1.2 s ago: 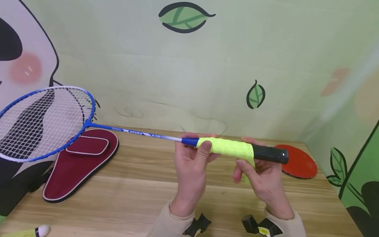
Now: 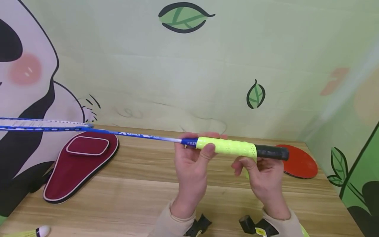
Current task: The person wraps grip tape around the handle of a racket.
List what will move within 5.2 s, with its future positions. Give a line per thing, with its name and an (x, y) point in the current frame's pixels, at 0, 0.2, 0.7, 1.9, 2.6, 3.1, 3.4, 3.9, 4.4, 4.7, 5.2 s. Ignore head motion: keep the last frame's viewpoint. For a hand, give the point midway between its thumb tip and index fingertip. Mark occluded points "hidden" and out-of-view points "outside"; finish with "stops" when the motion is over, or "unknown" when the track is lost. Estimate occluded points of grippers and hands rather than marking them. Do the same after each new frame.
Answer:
right hand: (233, 152) (234, 151) (235, 151) (235, 154) (233, 155) (234, 153) (234, 153) (236, 149) (241, 147) (239, 151) (238, 154)

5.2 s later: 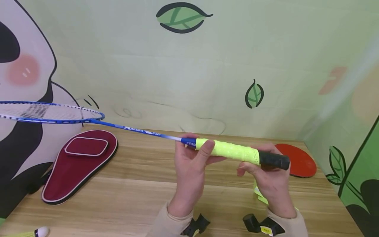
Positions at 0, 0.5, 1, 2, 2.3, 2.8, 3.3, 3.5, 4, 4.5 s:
blue badminton racket: (148, 132) (146, 134) (145, 135) (141, 137) (134, 141) (136, 141) (135, 138) (138, 140) (138, 136) (142, 132)
neon yellow grip tape: (233, 151) (234, 147) (233, 147) (231, 144) (229, 142) (229, 143) (227, 145) (227, 146) (228, 149) (234, 149)
left hand: (203, 137) (203, 136) (203, 137) (200, 136) (196, 135) (194, 136) (194, 136) (196, 136) (198, 136) (204, 133)
right hand: (237, 154) (238, 152) (239, 151) (233, 153) (229, 155) (229, 159) (228, 154) (233, 149) (236, 150) (241, 153)

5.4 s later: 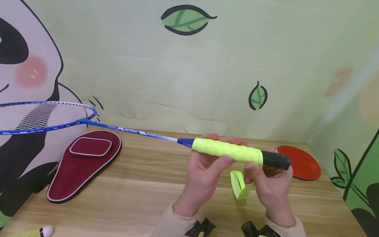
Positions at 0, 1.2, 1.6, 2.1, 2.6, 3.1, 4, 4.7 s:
blue badminton racket: (143, 134) (141, 142) (142, 143) (141, 142) (142, 144) (142, 137) (139, 141) (141, 134)

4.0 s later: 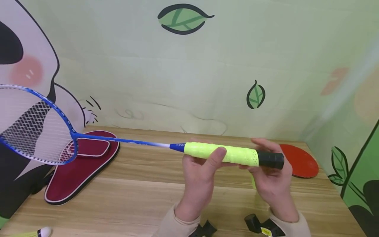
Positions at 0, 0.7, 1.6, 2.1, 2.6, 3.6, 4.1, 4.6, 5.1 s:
blue badminton racket: (136, 142) (138, 134) (139, 136) (137, 137) (140, 136) (139, 137) (142, 135) (138, 137) (138, 139)
neon yellow grip tape: (228, 154) (229, 151) (230, 153) (229, 153) (234, 149) (230, 149) stops
left hand: (216, 148) (215, 142) (216, 146) (214, 144) (214, 140) (208, 140) stops

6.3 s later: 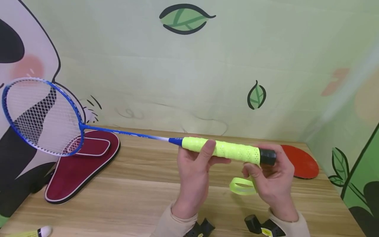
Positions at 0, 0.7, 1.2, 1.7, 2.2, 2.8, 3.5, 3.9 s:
blue badminton racket: (137, 134) (136, 135) (134, 136) (139, 134) (141, 133) (143, 139) (142, 140) (143, 145)
right hand: (241, 153) (243, 154) (242, 150) (246, 150) (246, 152) (247, 150) (246, 155) (248, 149)

